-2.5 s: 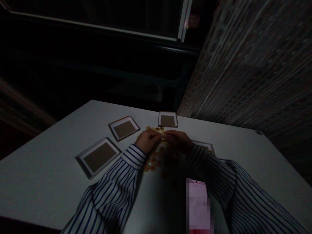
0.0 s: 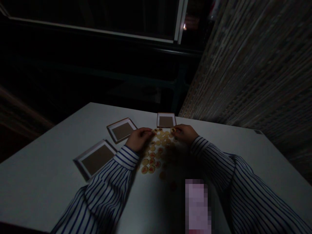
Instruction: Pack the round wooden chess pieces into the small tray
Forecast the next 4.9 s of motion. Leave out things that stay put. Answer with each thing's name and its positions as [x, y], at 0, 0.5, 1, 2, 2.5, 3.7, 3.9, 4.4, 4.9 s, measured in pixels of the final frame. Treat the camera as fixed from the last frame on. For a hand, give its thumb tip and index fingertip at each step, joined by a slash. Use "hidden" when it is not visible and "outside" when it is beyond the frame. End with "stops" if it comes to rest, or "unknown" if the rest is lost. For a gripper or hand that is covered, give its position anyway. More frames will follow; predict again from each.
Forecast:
round wooden chess piece, dark character: hidden hidden hidden [140, 168] [138, 178] [166, 145] [172, 143] [187, 128] [181, 140]
left hand: [153, 132]/[152, 131] [153, 138]/[153, 138] [153, 135]/[152, 133] [140, 172]/[143, 164] [137, 181]/[139, 173] [163, 149]/[164, 146] [170, 144]/[169, 143] [171, 138]/[168, 136] [160, 140]/[160, 137]
right hand: [173, 133]/[172, 130] [175, 133]/[177, 134] [176, 131]/[175, 129] [167, 139]/[166, 136] [175, 148]/[176, 146] [174, 146]/[171, 141] [175, 147]/[172, 141] [188, 131]/[183, 125] [182, 142]/[180, 139]

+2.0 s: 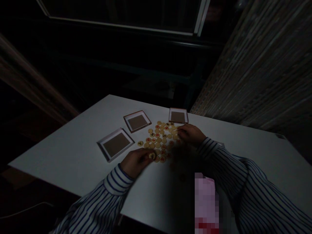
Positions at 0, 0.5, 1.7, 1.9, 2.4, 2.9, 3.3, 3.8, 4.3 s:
round wooden chess piece, dark character: [152, 156] [149, 164] [178, 138] [184, 136] [200, 123] [192, 135] hidden hidden hidden
left hand: [153, 159]/[155, 153] [149, 167]/[150, 161] [175, 141]/[175, 138] [183, 137]/[181, 136] [184, 130]/[180, 129] [172, 132]/[171, 130] [167, 132]/[168, 130] [164, 132]/[165, 130] [163, 131]/[164, 129]
right hand: [179, 132]/[178, 130] [185, 142]/[186, 141] [186, 139]/[183, 134] [187, 140]/[184, 134] [201, 126]/[196, 120] [193, 137]/[190, 134] [190, 141]/[189, 138] [172, 134]/[173, 130] [172, 134]/[171, 129]

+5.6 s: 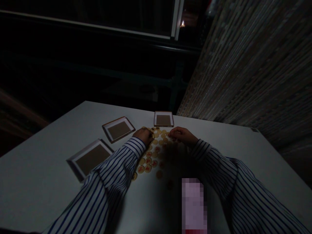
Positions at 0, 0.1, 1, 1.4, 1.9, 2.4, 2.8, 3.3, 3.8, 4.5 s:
round wooden chess piece, dark character: hidden hidden hidden [161, 138] [169, 138] hidden hidden hidden hidden hidden
left hand: [153, 138]/[153, 136] [154, 139]/[153, 136] [153, 142]/[151, 140] [160, 141]/[161, 134] [169, 141]/[169, 136] [171, 146]/[169, 144] [171, 146]/[168, 145] [167, 143]/[168, 140] [174, 148]/[175, 141] [174, 151]/[171, 150]
right hand: [170, 135]/[171, 135] [171, 135]/[171, 135] [170, 147]/[169, 144] [169, 140]/[169, 138] [170, 137]/[170, 138] [178, 138]/[178, 137] [178, 150]/[177, 148] [175, 154]/[175, 151] [178, 143]/[177, 145] [182, 146]/[180, 146]

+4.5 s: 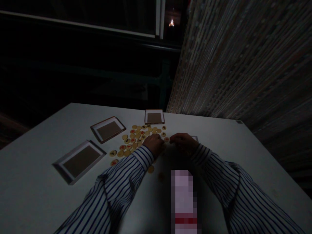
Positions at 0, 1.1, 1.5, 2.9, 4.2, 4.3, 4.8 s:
left hand: [164, 146]/[162, 146] [134, 149]/[137, 145] [138, 150]/[141, 145] [139, 178]/[140, 169] [146, 152]/[147, 146] [142, 151]/[142, 145] [139, 146]/[141, 141]
right hand: [171, 140]/[170, 141] [159, 151]/[157, 150] [156, 150]/[155, 148] [153, 157]/[153, 150] unknown

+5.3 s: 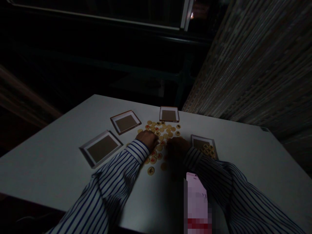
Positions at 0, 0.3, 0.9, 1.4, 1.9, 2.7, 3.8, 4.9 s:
left hand: [157, 142]/[155, 142] [159, 141]/[157, 142] [159, 136]/[158, 135] [154, 136]/[154, 133] [150, 138]/[150, 136] unknown
right hand: [167, 146]/[169, 147] [167, 147]/[169, 146] [172, 144]/[171, 144] [162, 141]/[160, 136] [156, 141]/[155, 136] [157, 143]/[159, 144] [142, 148]/[140, 141] [149, 154]/[151, 151]

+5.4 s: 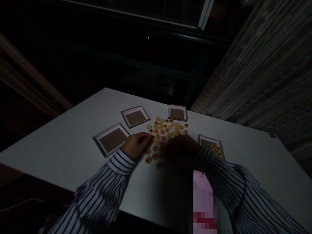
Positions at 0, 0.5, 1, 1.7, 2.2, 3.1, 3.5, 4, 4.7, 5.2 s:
left hand: [151, 138]/[152, 138] [154, 140]/[155, 138] [167, 142]/[168, 137] [168, 144]/[165, 144] [167, 142]/[163, 142] [170, 131]/[170, 129] [178, 123]/[178, 118] [178, 123]/[178, 123] [178, 124]/[177, 124] [171, 116]/[172, 116]
right hand: [171, 149]/[172, 148] [169, 145]/[169, 145] [170, 138]/[169, 140] [182, 135]/[180, 135] [179, 126]/[177, 124] [178, 122]/[175, 123] [180, 119]/[177, 122] [185, 122]/[183, 123] [185, 130]/[182, 126] [182, 132]/[180, 126]

